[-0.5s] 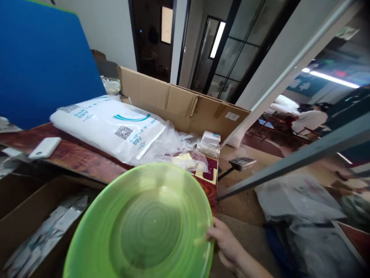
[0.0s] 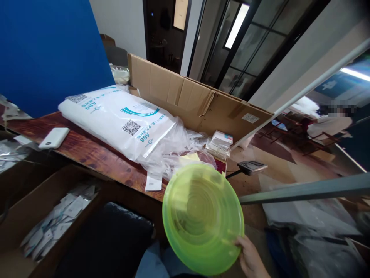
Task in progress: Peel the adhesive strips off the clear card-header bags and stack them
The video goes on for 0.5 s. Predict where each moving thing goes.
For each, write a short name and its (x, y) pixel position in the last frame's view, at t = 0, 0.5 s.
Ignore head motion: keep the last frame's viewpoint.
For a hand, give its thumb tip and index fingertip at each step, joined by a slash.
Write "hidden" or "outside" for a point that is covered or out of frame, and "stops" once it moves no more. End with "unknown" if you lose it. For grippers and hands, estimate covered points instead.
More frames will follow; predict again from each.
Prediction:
right hand: (234, 238)/(236, 240) (229, 245)/(230, 241)

